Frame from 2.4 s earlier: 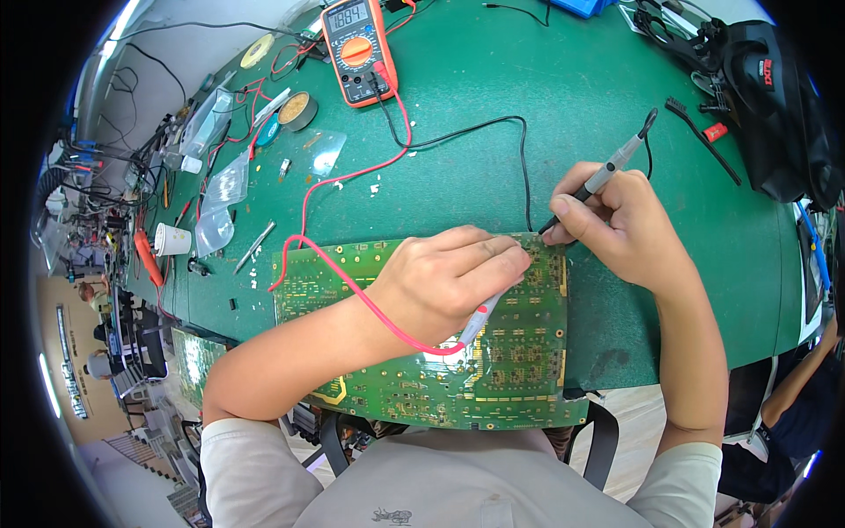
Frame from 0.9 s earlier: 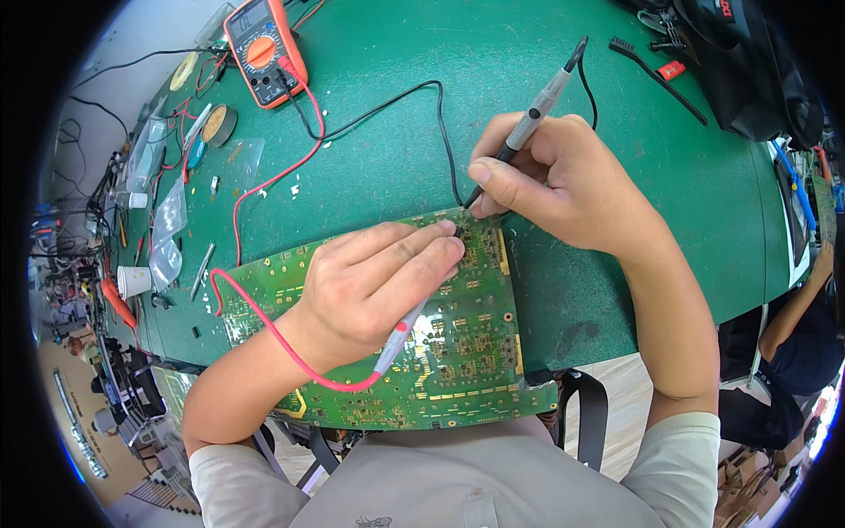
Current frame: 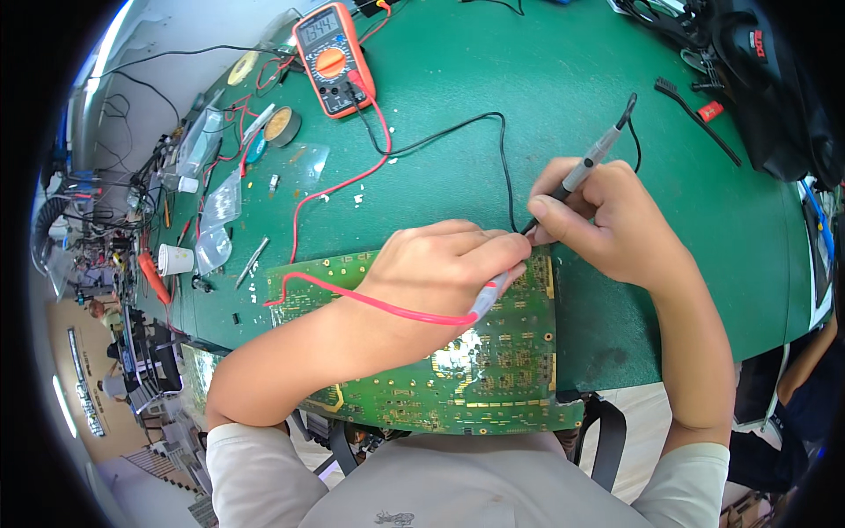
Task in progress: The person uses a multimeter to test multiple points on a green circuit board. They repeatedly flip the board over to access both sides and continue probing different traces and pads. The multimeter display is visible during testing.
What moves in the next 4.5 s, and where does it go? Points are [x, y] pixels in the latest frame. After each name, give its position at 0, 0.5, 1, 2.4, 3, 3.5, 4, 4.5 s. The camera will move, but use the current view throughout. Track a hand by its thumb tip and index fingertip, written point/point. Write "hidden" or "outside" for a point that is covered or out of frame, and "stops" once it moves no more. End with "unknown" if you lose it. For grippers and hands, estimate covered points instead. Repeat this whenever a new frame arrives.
large green circuit board: [429, 363] [429, 363] [429, 363] [429, 363] [429, 363] [419, 319] [430, 321] [444, 220]
red multimeter probe: [490, 294] [491, 291] [388, 348] [109, 341] [153, 281] [178, 304] stops
black multimeter probe: [581, 172] [584, 173] [583, 160] [388, 58] [263, 186] [206, 286] stops
left hand: [504, 274]/[518, 255] [504, 274]/[519, 254] [428, 332]/[438, 304] [171, 165]/[238, 145] [180, 246]/[189, 257] [194, 250]/[182, 245] [316, 404]/[290, 361] [203, 231]/[218, 212]
right hand: [534, 208]/[549, 224] [533, 207]/[540, 212] [534, 201]/[539, 209] [322, 188]/[379, 181] [571, 419]/[584, 378] [570, 413]/[579, 378] [571, 436]/[589, 409] [714, 250]/[707, 238]

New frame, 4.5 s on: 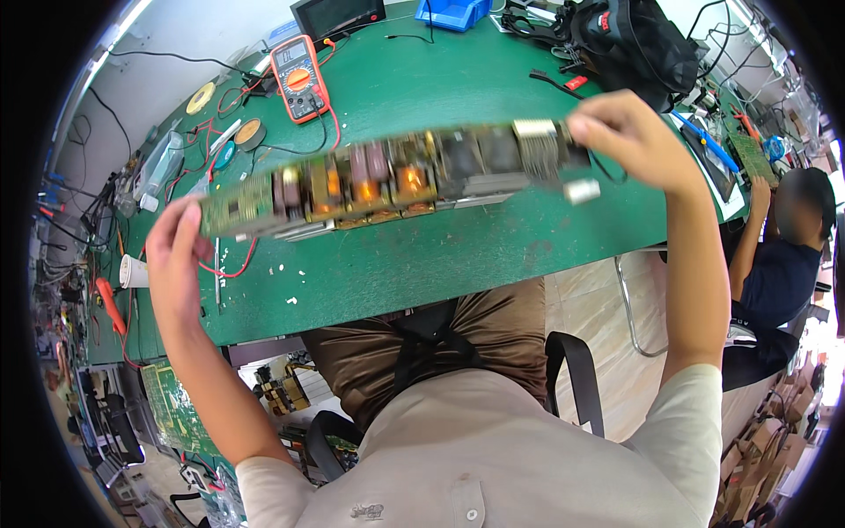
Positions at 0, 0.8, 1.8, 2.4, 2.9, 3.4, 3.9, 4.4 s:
large green circuit board: [385, 178] [377, 137] [379, 141] [374, 142] [378, 134] [377, 136] [371, 132] [377, 125]
left hand: [192, 197]/[201, 190] [243, 106]/[261, 107] [239, 115]/[251, 112] [228, 129]/[246, 111] [250, 132]/[269, 119] [267, 144]/[271, 120] [266, 150]/[272, 119] [277, 172]/[279, 120]
right hand: [556, 112]/[565, 127] [561, 32]/[507, 55] [485, 143]/[486, 95] [500, 153]/[504, 98] [504, 144]/[515, 91] [514, 137]/[525, 96] [520, 143]/[527, 93] [545, 136]/[552, 91]

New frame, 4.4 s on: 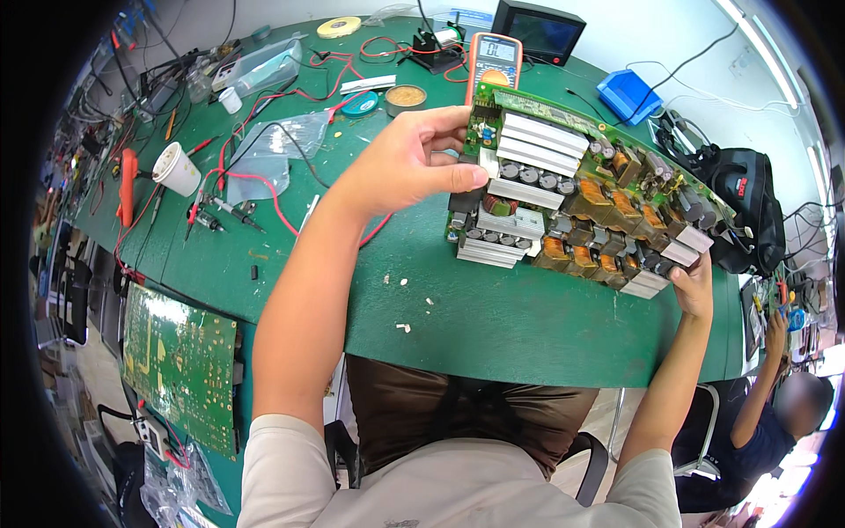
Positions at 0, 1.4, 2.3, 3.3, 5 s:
large green circuit board: [584, 195] [617, 215] [607, 250] [602, 297] [610, 300]
left hand: [490, 184]/[498, 120] [512, 226]/[511, 166] [511, 266]/[529, 216] [501, 307]/[532, 261] [502, 305]/[534, 267]
right hand: [673, 270]/[685, 228] [792, 299]/[790, 285] [711, 279]/[704, 259] [704, 328]/[700, 299] [706, 334]/[703, 304]

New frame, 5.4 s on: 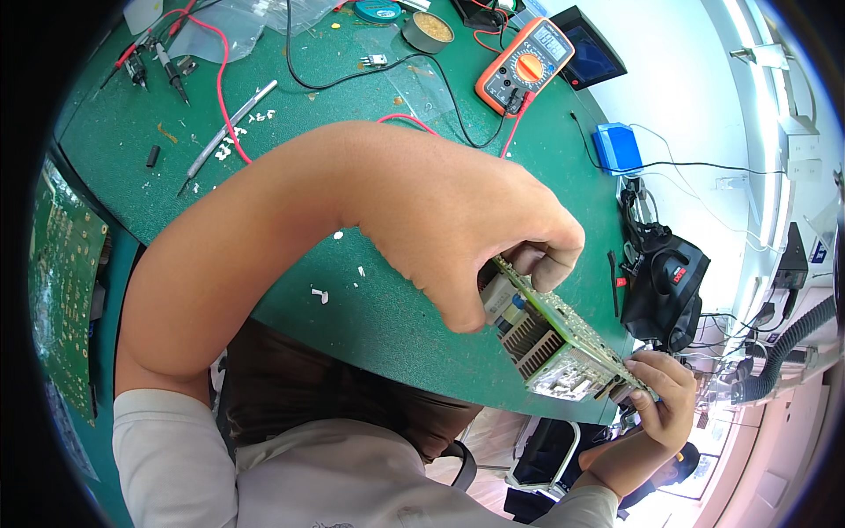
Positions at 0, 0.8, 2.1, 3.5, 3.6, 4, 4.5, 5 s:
large green circuit board: [561, 337] [562, 338] [481, 347] [457, 343] [457, 342] [454, 341] [467, 343] [467, 343]
red multimeter probe: [127, 54] [127, 54] [127, 54] [127, 54] [127, 54] [127, 54] [127, 54] [151, 54]
orange multimeter dial: [529, 67] [529, 67] [529, 67] [520, 62] [514, 60] [517, 66] [527, 64] [552, 78]
left hand: [464, 309]/[517, 279] [464, 307]/[516, 278] [375, 361]/[428, 341] [335, 372]/[387, 360] [336, 373]/[390, 360] [342, 371]/[400, 364] [351, 285]/[363, 271] [172, 38]/[146, 34]
right hand: [626, 394]/[630, 366] [626, 393]/[631, 367] [541, 443]/[558, 420] [515, 61]/[521, 54] [512, 64]/[515, 60] [512, 60]/[519, 59] [511, 55]/[522, 47] [434, 107]/[443, 82]

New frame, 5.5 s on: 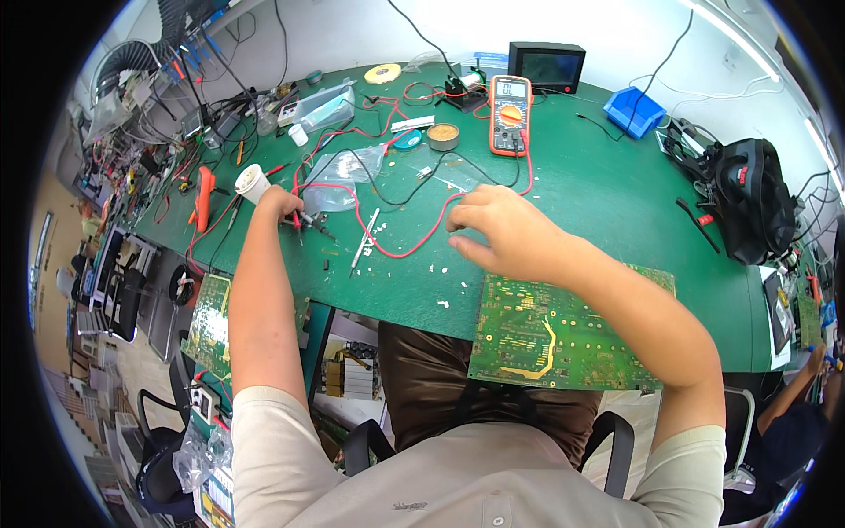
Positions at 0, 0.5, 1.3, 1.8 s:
red multimeter probe: [296, 218] [293, 172] [420, 288] [388, 324]
black multimeter probe: [316, 224] [303, 201] [624, 292] [600, 302]
left hand: [300, 211]/[286, 215] [310, 131]/[296, 142] [394, 242]/[415, 263] [396, 285]/[423, 308]
right hand: [456, 248]/[455, 234] [426, 223]/[432, 206] [593, 298]/[583, 302] [573, 308]/[565, 302]

